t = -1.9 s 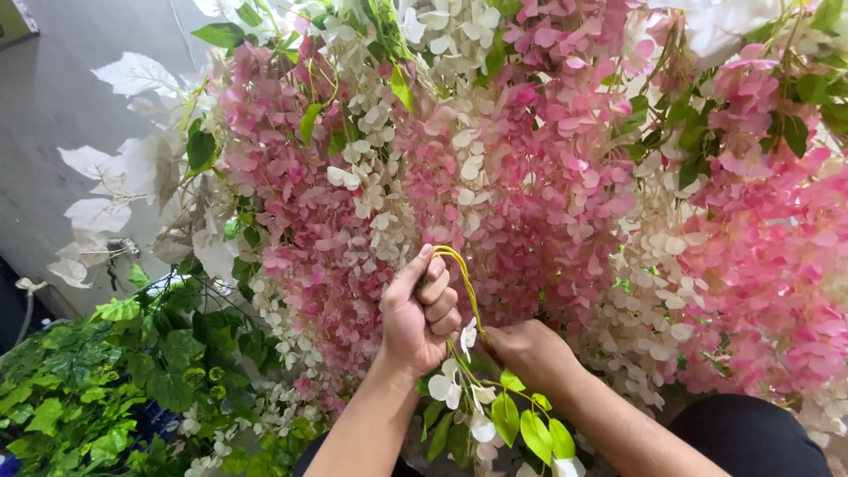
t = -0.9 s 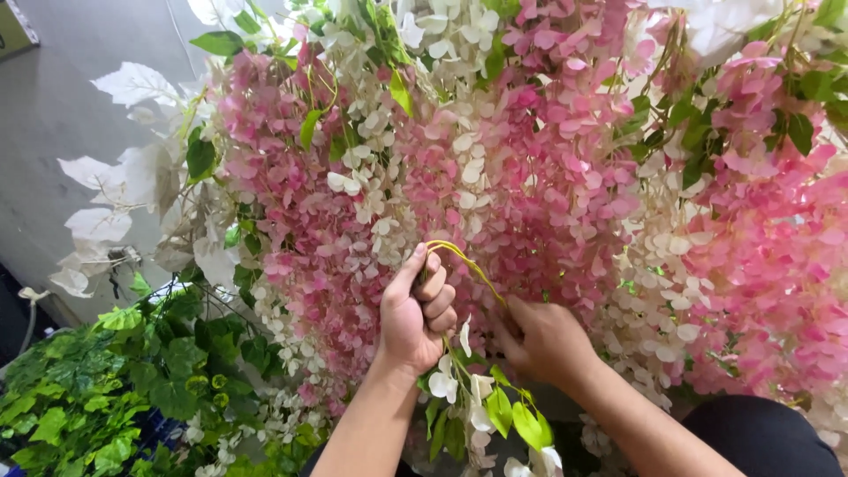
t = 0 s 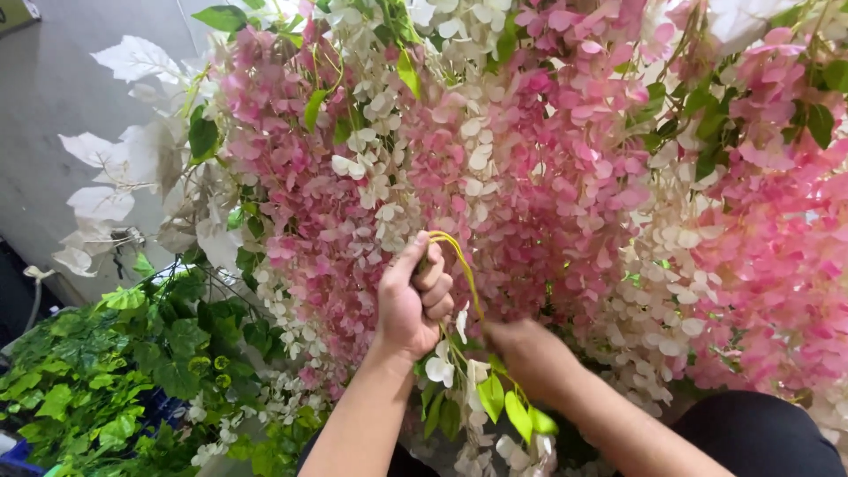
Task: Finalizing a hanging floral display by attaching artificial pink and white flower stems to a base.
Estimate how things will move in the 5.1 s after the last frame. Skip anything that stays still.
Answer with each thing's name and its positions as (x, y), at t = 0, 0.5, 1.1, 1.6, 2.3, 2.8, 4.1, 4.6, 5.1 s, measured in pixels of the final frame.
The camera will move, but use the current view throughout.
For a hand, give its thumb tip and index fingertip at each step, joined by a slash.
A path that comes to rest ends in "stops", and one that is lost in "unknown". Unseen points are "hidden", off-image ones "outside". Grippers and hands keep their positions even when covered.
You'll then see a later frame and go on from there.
white wisteria stem with green leaves: (472, 368) (465, 359) (464, 361) (474, 368) (481, 371) (483, 362) (478, 362) (457, 360) (468, 367)
left hand: (418, 238)/(433, 261) (399, 233)/(412, 254) (409, 236)/(424, 256) (427, 243)/(444, 267) (444, 241)/(461, 267) (433, 233)/(450, 261) (436, 233)/(452, 260) (415, 231)/(432, 256) (433, 236)/(453, 252)
right hand: (490, 354)/(492, 353) (505, 333)/(510, 333) (505, 308)/(524, 329) (499, 322)/(516, 344) (485, 323)/(505, 349) (499, 335)/(508, 306) (525, 326)/(526, 330) (505, 296)/(513, 303) (522, 275)/(519, 314)

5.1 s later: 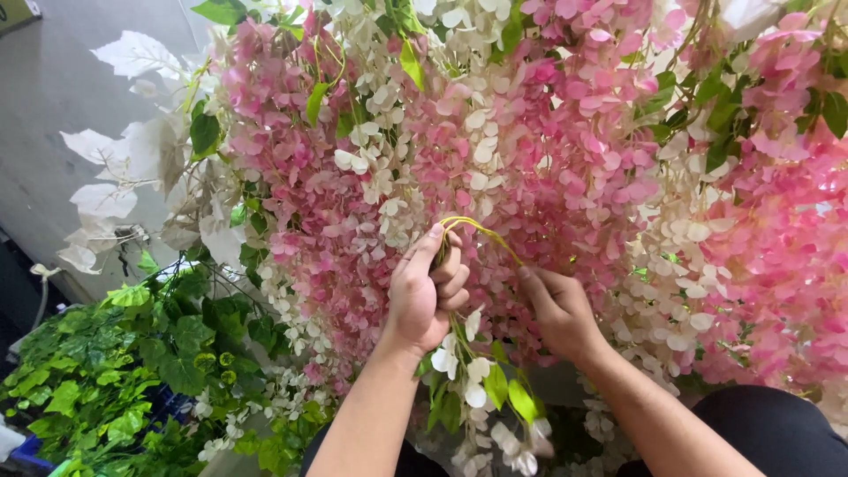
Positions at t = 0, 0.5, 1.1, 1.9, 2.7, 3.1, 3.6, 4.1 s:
white wisteria stem with green leaves: (473, 360) (479, 356) (520, 362) (507, 358) (512, 360) (521, 363) (515, 355) (458, 364)
left hand: (437, 229)/(458, 245) (499, 254)/(517, 260) (514, 263)/(515, 260) (508, 265)/(511, 263) (508, 272)/(510, 260) (512, 271)/(517, 261) (510, 258)/(522, 260) (486, 258)/(495, 271)
right hand: (527, 268)/(524, 308) (534, 270)/(521, 270) (532, 276)/(524, 275) (521, 275)/(515, 276) (510, 276)/(511, 280) (517, 276)/(516, 284) (497, 298)/(507, 290) (516, 287)/(529, 314)

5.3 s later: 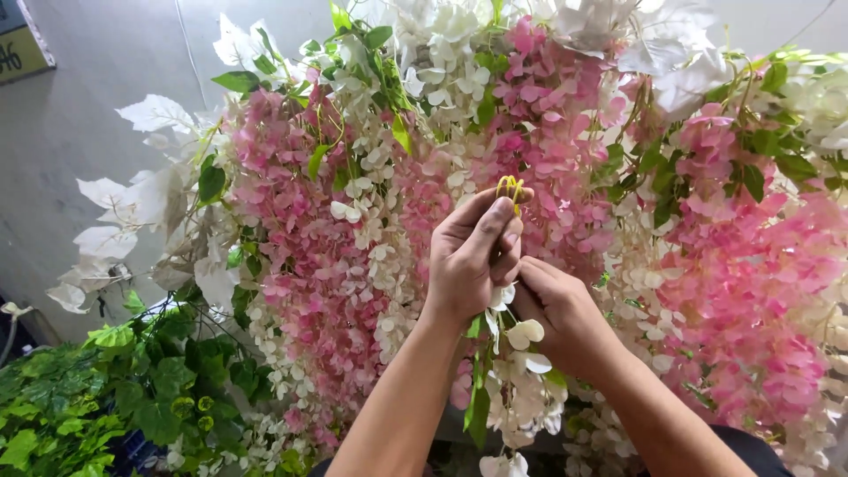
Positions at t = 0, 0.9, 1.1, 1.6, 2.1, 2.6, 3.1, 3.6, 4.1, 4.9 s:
white wisteria stem with green leaves: (511, 338) (520, 146) (533, 101) outside (535, 54) (536, 68) (534, 78) (526, 102) (509, 128) (506, 177)
left hand: (502, 203)/(523, 189) outside outside outside outside outside outside outside (520, 28)/(513, 41) (501, 48)/(505, 40)
right hand: (511, 283)/(507, 292) (539, 57)/(533, 65) (550, 13)/(541, 25) outside outside outside/(537, 0) outside outside (522, 21)/(496, 4) (510, 48)/(502, 20)

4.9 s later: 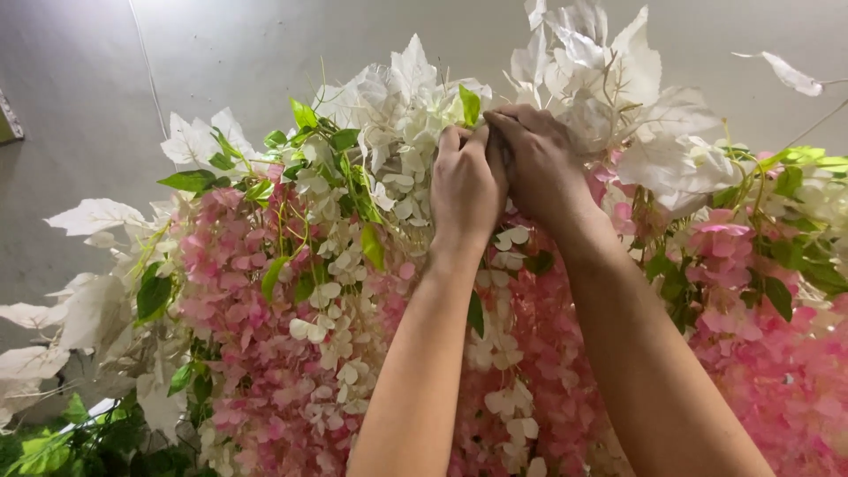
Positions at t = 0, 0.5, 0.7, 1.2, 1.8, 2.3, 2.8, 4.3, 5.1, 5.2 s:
left hand: (486, 150)/(490, 138) (483, 173)/(484, 160) (464, 193)/(463, 173) (336, 310)/(334, 287) outside outside outside outside outside outside
right hand: (496, 147)/(485, 117) (489, 186)/(485, 149) (473, 197)/(471, 166) (349, 304)/(345, 274) outside outside outside outside outside outside

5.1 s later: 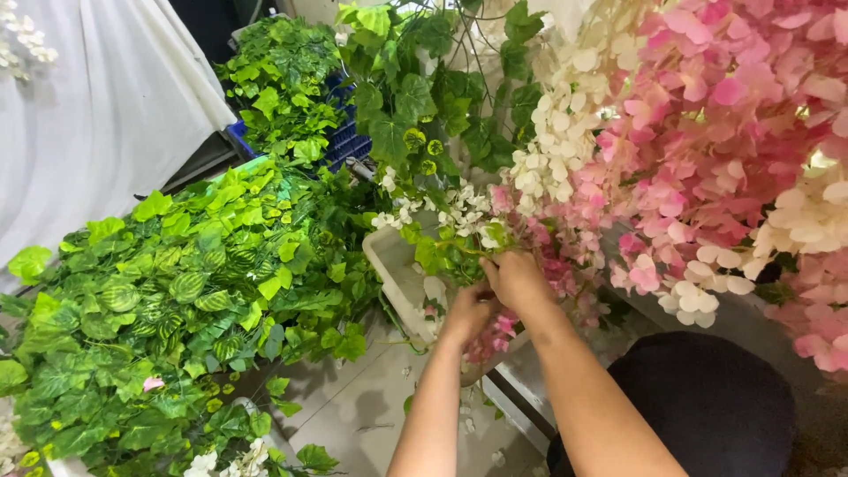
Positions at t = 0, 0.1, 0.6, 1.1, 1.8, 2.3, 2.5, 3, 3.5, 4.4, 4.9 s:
pink wisteria stem: (550, 278) (550, 278) (550, 278) (550, 278) (525, 285) (526, 284) (522, 290) (525, 285) (517, 308) (527, 324) (529, 320)
left hand: (506, 301)/(503, 286) (507, 294)/(504, 283) (483, 264)/(487, 264) (468, 253)/(474, 257) (464, 265)/(466, 268) (476, 283)/(472, 297) (514, 293)/(504, 303) (496, 281)/(496, 281) (501, 273)/(497, 267) (516, 276)/(511, 257) (489, 258)/(497, 253)
right hand: (486, 265)/(491, 270) (485, 265)/(491, 266) (477, 259)/(483, 250) (501, 294)/(513, 278) (516, 274)/(529, 267) (520, 300)/(520, 303) (516, 276)/(515, 272) (529, 292)/(534, 279) (516, 270)/(515, 243) (480, 259)/(489, 246) (522, 259)/(522, 224)

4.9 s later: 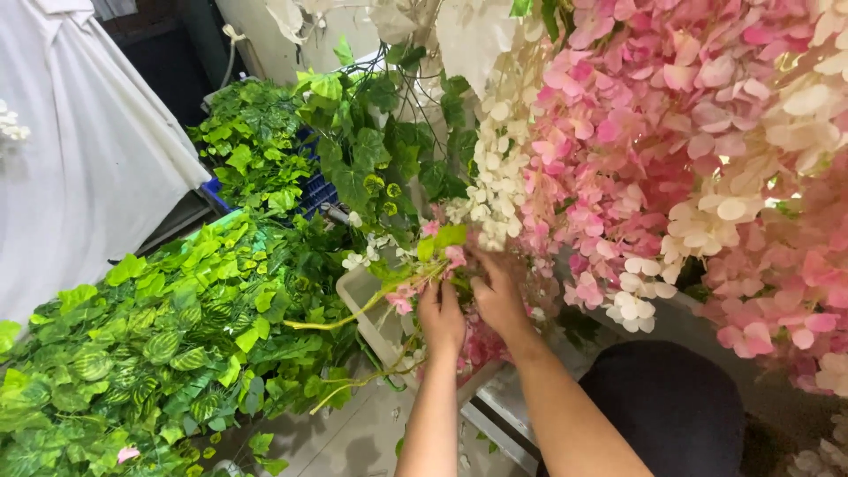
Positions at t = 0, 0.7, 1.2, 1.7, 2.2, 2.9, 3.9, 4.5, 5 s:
leafy white flower stem with yellow stalk: (417, 268) (415, 250) (397, 239) (413, 241) (424, 240) (420, 246) (405, 251) (373, 229) (371, 228)
pink wisteria stem: (480, 334) (474, 335) (475, 326) (477, 326) (478, 336) (478, 325) (475, 320) (474, 297) (466, 286)
left hand: (445, 281)/(453, 277) (408, 264)/(410, 249) (379, 249)/(385, 235) (389, 243)/(402, 236) (414, 237)/(429, 240) (415, 254)/(429, 248) (361, 231)/(388, 253) (299, 197)/(328, 227) (318, 190)/(350, 235)
right hand: (475, 279)/(471, 247) (450, 304)/(466, 249) (487, 289)/(487, 275) (461, 267)/(456, 270) (443, 284)/(453, 290) (501, 253)/(485, 267) (447, 304)/(439, 301) (473, 300)/(476, 311) (470, 268)/(482, 252)

